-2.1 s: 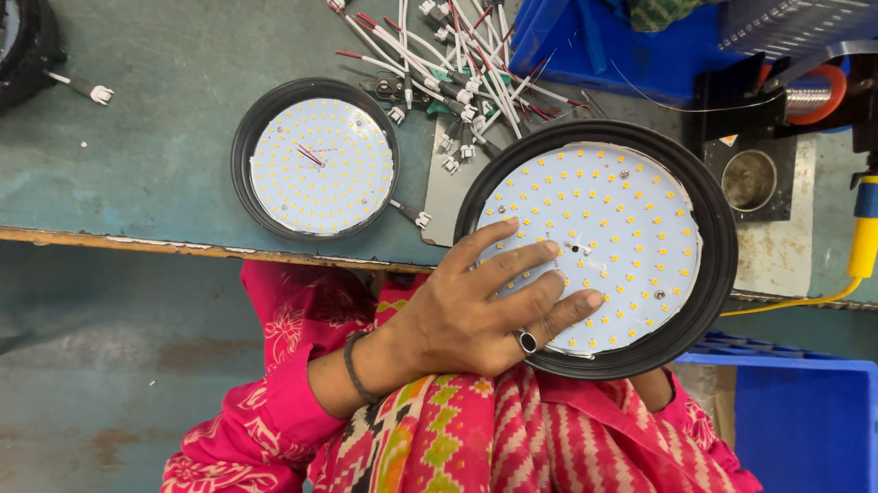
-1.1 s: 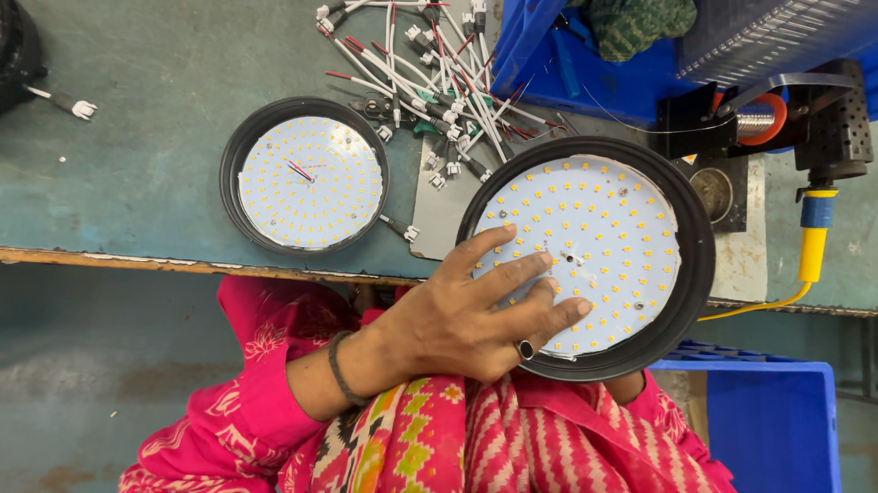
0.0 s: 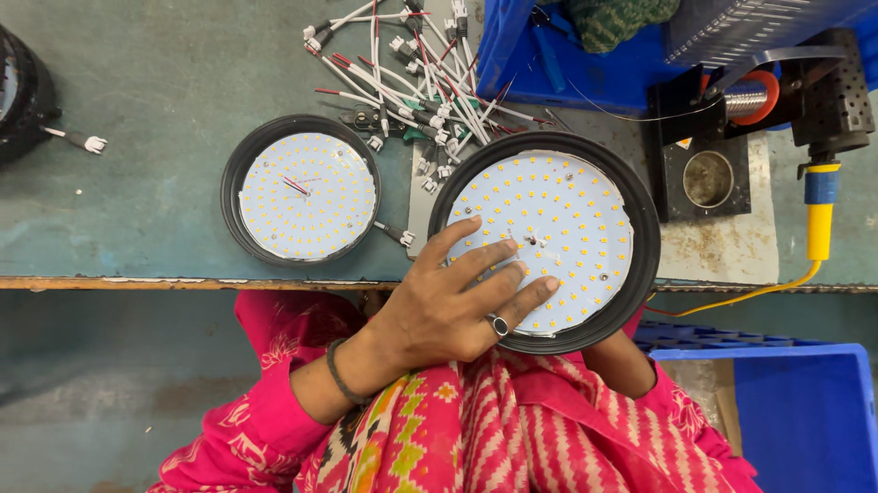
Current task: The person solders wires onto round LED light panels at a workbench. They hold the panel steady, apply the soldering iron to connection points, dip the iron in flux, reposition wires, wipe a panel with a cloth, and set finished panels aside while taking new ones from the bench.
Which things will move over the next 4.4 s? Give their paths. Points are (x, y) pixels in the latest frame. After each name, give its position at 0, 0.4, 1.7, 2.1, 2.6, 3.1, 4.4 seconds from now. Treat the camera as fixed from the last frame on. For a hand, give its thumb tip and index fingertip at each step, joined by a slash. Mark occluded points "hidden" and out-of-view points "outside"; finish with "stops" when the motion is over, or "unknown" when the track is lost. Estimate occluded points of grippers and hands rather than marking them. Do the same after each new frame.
round LED panel in black housing: (543, 242) (538, 240) (499, 216) (488, 232) (494, 225) (502, 225) (503, 225)
green patterned cloth: (620, 19) (620, 19) (594, 87) (528, 160) (535, 165) (533, 151) (530, 133)
left hand: (520, 303)/(554, 284) (513, 301)/(554, 277) (488, 264)/(510, 241) (490, 265)/(499, 244) (483, 272)/(494, 254) (483, 274)/(501, 244) (465, 248)/(465, 219)

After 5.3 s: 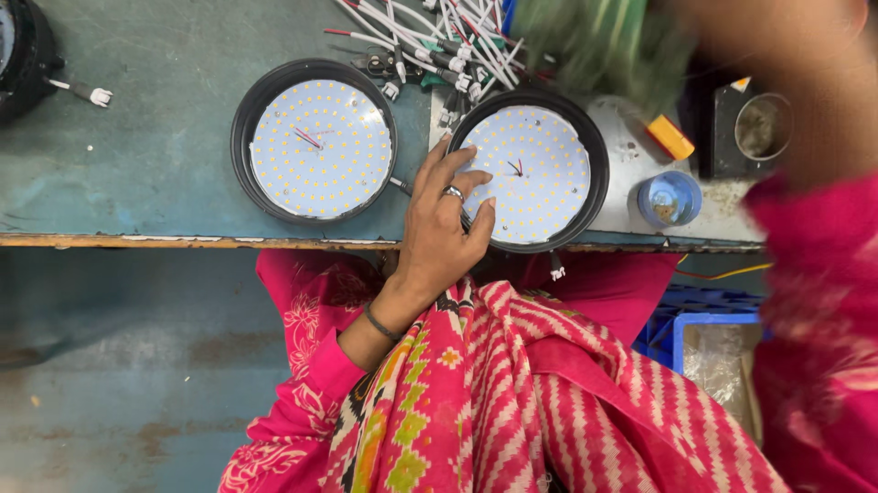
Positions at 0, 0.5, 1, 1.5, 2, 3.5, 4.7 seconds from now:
small blue flux cup: (668, 199) (668, 199) (668, 199) (668, 199) (668, 199) (558, 173) (563, 177)
left hand: (487, 202)/(484, 179) (488, 178)/(493, 150) (513, 187)/(504, 190) (521, 186)/(510, 184) (512, 182)/(492, 188) (518, 185)/(506, 183) (514, 186)/(502, 188)

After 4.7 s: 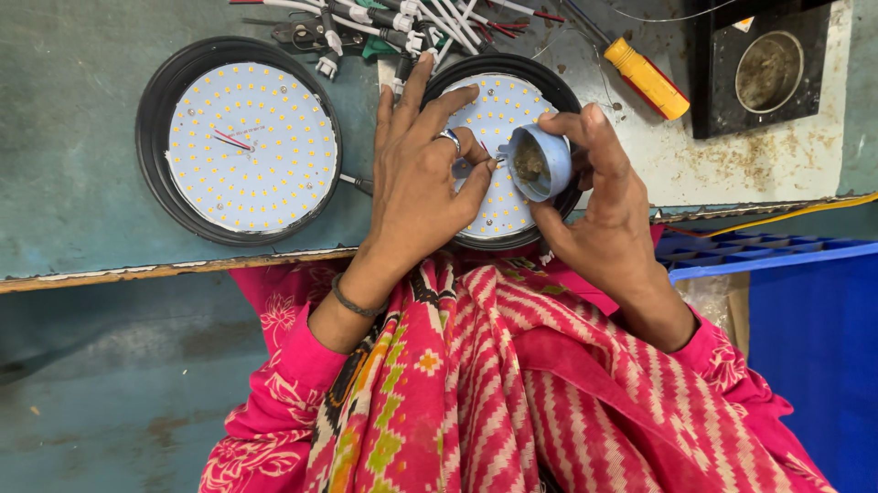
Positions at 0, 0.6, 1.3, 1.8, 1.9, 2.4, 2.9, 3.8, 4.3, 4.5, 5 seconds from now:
small blue flux cup: (538, 162) (559, 160) (626, 143) (635, 155) stops
yellow and blue soldering iron: outside outside outside outside outside outside outside (692, 196) (673, 189) stops
right hand: (531, 191)/(599, 108) (546, 187)/(631, 107) (589, 171)/(714, 108) (705, 166)/(819, 119) (772, 152)/(838, 123) (866, 117)/(835, 128) outside (718, 166)/(711, 176) (685, 160)/(685, 169) stops

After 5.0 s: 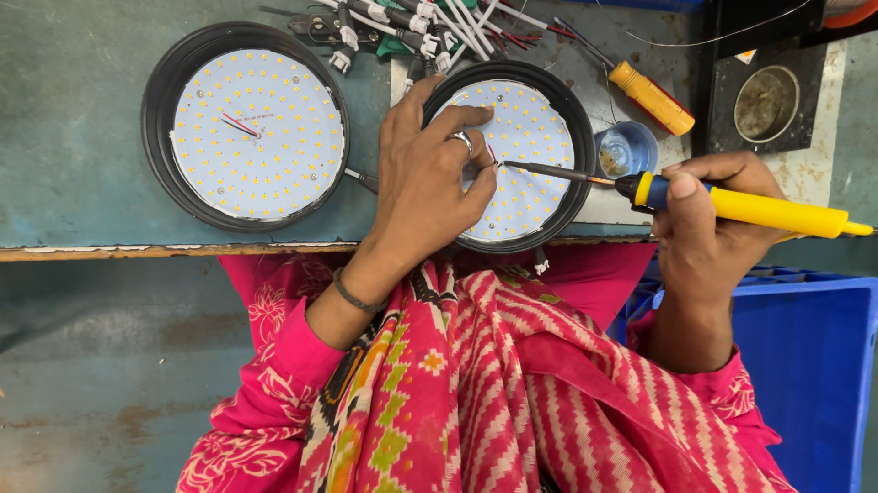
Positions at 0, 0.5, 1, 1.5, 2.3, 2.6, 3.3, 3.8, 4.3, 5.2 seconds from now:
yellow and blue soldering iron: (675, 196) (684, 195) (669, 201) (690, 196) (763, 183) (768, 181) (757, 162) (763, 172) (699, 209) (670, 190)
right hand: (684, 174)/(683, 185) (694, 172)/(689, 186) (676, 176)/(682, 187) (714, 170)/(713, 186) (784, 162)/(785, 177) (795, 157)/(799, 173) (763, 134)/(767, 151) (780, 145)/(785, 165) (720, 186)/(722, 195) (674, 168)/(676, 182)

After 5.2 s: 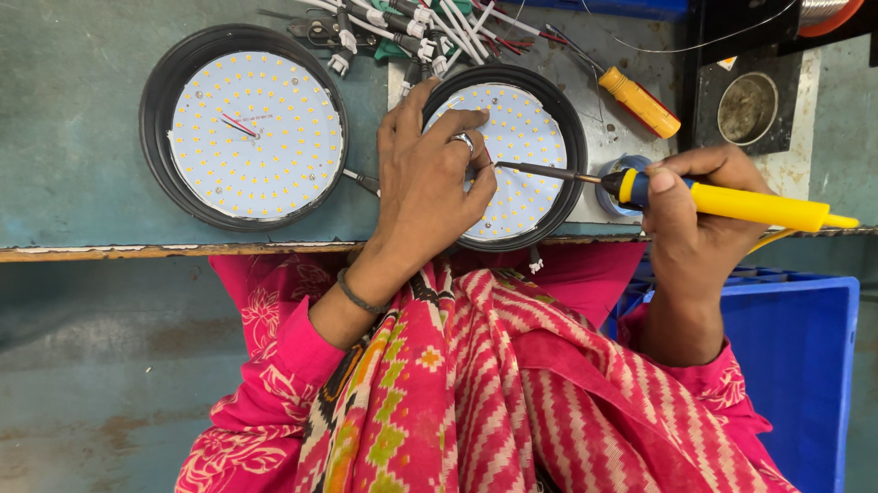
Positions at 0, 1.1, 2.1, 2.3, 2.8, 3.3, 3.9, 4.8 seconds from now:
round LED panel in black housing: (495, 157) (495, 157) (495, 157) (495, 157) (499, 164) (522, 170) (554, 178) (554, 178)
yellow and blue soldering iron: (658, 190) (657, 185) (684, 190) (710, 199) (738, 198) (693, 206) (619, 191) (720, 212)
left hand: (481, 162)/(471, 166) (480, 164)/(472, 164) (481, 160)/(474, 159) (461, 170)/(461, 145) (474, 234)/(449, 228) unknown
right hand: (662, 169)/(664, 183) (661, 163)/(666, 177) (702, 170)/(698, 180) (738, 190)/(728, 188) (740, 230)/(757, 167) (673, 234)/(698, 185) (589, 217)/(621, 181) (620, 220)/(714, 201)

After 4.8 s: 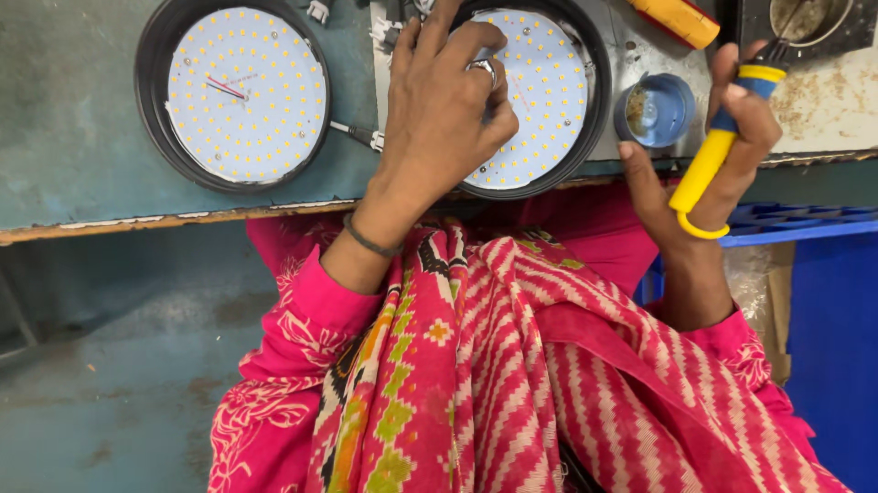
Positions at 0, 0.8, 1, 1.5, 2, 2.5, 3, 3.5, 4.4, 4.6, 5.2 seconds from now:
small blue flux cup: (654, 111) (612, 109) (596, 104) (590, 103) (588, 102) (589, 103) (588, 97) (585, 102) (644, 98) (643, 106) (643, 106)
yellow and blue soldering iron: (738, 110) (716, 94) (699, 77) (689, 77) (696, 73) (701, 74) (693, 71) (692, 80) (746, 90) (754, 105) (741, 142)
left hand: (493, 93)/(488, 93) (503, 108)/(504, 101) (511, 106)/(514, 93) (522, 113)/(521, 107) (524, 108)/(521, 103) (527, 108)/(521, 103) (525, 106)/(520, 103) (526, 108)/(518, 105) (495, 105)/(487, 105) stops
right hand: (628, 137)/(726, 94) (580, 153)/(710, 90) (575, 148)/(680, 73) (569, 146)/(666, 74) (565, 144)/(670, 75) (568, 145)/(675, 72) (568, 142)/(669, 69) (568, 146)/(666, 76) (615, 128)/(741, 83) (634, 128)/(741, 99) (711, 158)/(775, 106)

